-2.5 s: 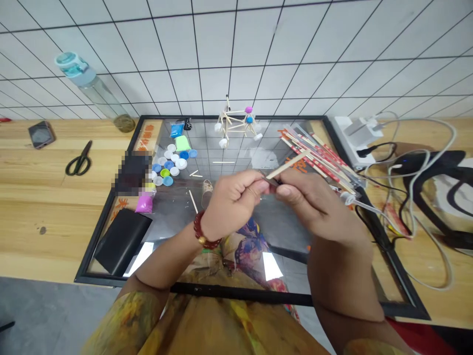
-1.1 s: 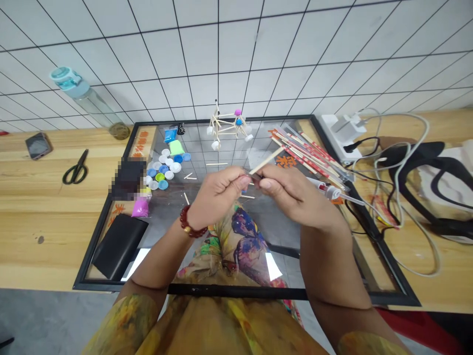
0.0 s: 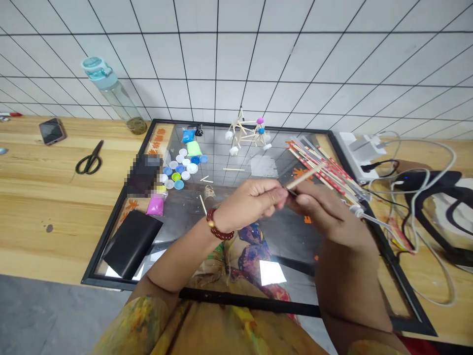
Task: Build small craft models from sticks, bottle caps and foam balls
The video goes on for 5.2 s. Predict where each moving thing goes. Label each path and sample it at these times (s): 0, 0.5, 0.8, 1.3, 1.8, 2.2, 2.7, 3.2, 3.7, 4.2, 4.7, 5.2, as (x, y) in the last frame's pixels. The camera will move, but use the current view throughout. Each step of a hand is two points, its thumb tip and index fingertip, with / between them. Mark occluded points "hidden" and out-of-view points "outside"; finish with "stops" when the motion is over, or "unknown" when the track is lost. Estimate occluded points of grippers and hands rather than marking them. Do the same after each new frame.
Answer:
blue thread snips: (293, 193) (291, 189) (293, 189) (292, 187) (293, 206) (289, 182) (287, 189) (290, 188) (290, 185) (283, 185) (285, 187) (288, 191)
wooden stick: (303, 177) (305, 173) (303, 171) (301, 170) (311, 188) (301, 165) (296, 170) (300, 171) (298, 167) (284, 166) (288, 168) (294, 170)
left hand: (295, 188)/(276, 208) (288, 186)/(284, 192) (286, 186)/(284, 198) (286, 183)/(285, 199) (304, 200)/(275, 221) (283, 179)/(276, 188) (288, 181)/(272, 201) (290, 184)/(274, 202) (291, 180)/(277, 196) (280, 171)/(269, 190) (289, 178)/(269, 197) (288, 180)/(272, 200)
right hand: (292, 198)/(288, 210) (295, 192)/(298, 206) (295, 194)/(295, 207) (296, 194)/(295, 206) (305, 211)/(297, 219) (294, 189)/(291, 202) (292, 192)/(287, 204) (294, 192)/(285, 203) (300, 188)/(291, 201) (286, 186)/(281, 198) (291, 188)/(284, 201) (294, 192)/(286, 204)

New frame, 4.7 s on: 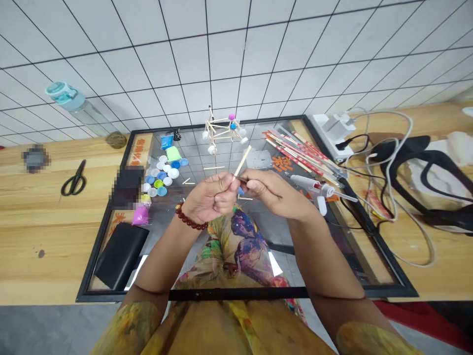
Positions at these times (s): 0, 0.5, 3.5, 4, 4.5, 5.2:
black scissors: (75, 180) (75, 180) hidden (185, 173) (247, 184) (249, 216)
blue thread snips: (242, 180) (245, 184) (193, 221) (211, 231) stops
wooden stick: (242, 163) (247, 164) hidden (111, 190) (224, 195) (218, 191)
right hand: (244, 181)/(247, 193) (247, 184)/(249, 196) (195, 215)/(196, 212) (203, 203)/(201, 195) (242, 203)/(242, 184) (240, 219)/(249, 212)

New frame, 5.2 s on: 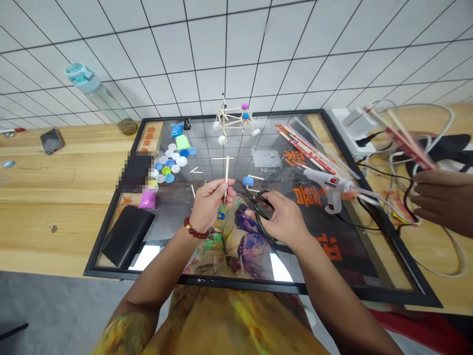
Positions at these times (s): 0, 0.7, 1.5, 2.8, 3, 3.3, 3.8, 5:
black scissors: (256, 206) (256, 208) (254, 221) (248, 233) stops
wooden stick: (227, 177) (226, 177) (225, 173) (233, 195) (232, 192) (223, 182) (218, 183) (217, 191)
short wooden stick piece: hidden hidden hidden hidden hidden hidden (226, 186) (238, 191)
left hand: (231, 184)/(234, 182) (232, 185)/(231, 180) (215, 180)/(220, 178) (223, 202)/(229, 201) (223, 197)/(226, 197) (221, 181)/(226, 184) (220, 179)/(222, 175) (231, 189)/(232, 183)
right hand: (247, 209)/(257, 203) (247, 209)/(257, 203) (257, 225)/(263, 222) (240, 197)/(236, 198) (234, 192)/(233, 194) (229, 183)/(224, 178) (224, 193)/(222, 189) (237, 191)/(236, 196)

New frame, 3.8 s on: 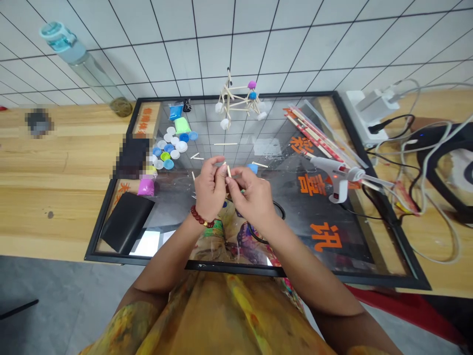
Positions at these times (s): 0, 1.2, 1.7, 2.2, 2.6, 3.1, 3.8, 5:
black scissors: (259, 227) (259, 227) (253, 213) (262, 210) (272, 207) (260, 209) (259, 227) (216, 206)
wooden stick: (222, 170) (220, 178) (222, 169) (234, 171) (250, 186) (241, 188) (206, 180) (221, 182)
short wooden stick piece: (229, 173) (242, 177) (230, 192) stops
left hand: (224, 165)/(225, 161) (234, 176)/(235, 170) (226, 166)/(224, 162) (238, 176)/(240, 172) (247, 188)/(256, 190) (238, 190)/(245, 200) (210, 181)/(206, 179) (222, 180)/(215, 179)
right hand: (228, 180)/(225, 175) (242, 178)/(240, 183) (264, 222)/(264, 216) unknown

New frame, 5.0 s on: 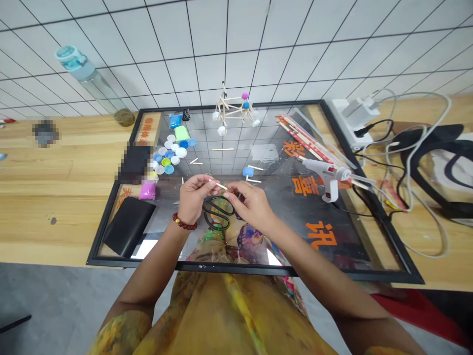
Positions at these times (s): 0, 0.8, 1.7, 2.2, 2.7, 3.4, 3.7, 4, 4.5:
wooden stick: (219, 184) (264, 176) (263, 176) (264, 175) (264, 177) (272, 177) (228, 222) (196, 218) (178, 175)
left hand: (219, 182)/(213, 181) (232, 173)/(233, 172) (228, 169)/(229, 167) (227, 169)/(228, 167) (227, 169)/(227, 168) (219, 179)/(222, 175) (220, 230)/(229, 224) (193, 227)/(200, 219) (184, 177)/(186, 176)
right hand: (226, 193)/(223, 191) (262, 178)/(264, 174) (263, 184)/(261, 170) (265, 182)/(261, 170) (264, 184)/(262, 167) (275, 184)/(275, 186) (236, 232)/(236, 234) (222, 214)/(223, 209) (219, 212)/(223, 206)

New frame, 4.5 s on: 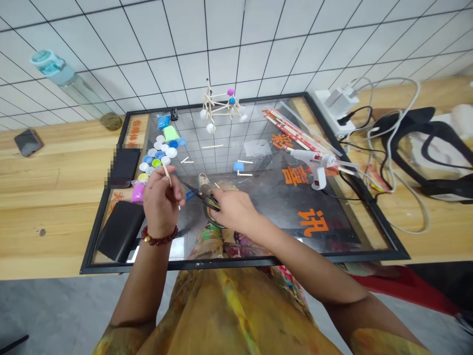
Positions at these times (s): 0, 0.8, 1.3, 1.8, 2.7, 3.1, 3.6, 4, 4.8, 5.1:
black scissors: (206, 200) (244, 205) (245, 210) (241, 213) (249, 213) (248, 212) (245, 215) (250, 210) (247, 211) (244, 211)
wooden stick: (167, 173) (226, 196) (228, 198) (223, 196) (227, 202) (228, 202) (226, 203) stops
left hand: (173, 174)/(175, 173) (229, 194)/(231, 199) (229, 199)/(234, 203) (225, 198)/(228, 208) (232, 203)/(231, 216) (233, 206)/(230, 218) (231, 205)/(230, 218) (237, 208)/(228, 218) (233, 208)/(229, 220) (232, 203)/(227, 218)
right hand: (213, 209)/(217, 203) (235, 211)/(247, 203) (234, 215)/(247, 210) (233, 213)/(245, 214) (250, 217)/(253, 214) (253, 218)/(254, 212) (245, 220)/(246, 213) (258, 211)/(257, 209) (250, 214)/(250, 209) (247, 216)/(248, 209)

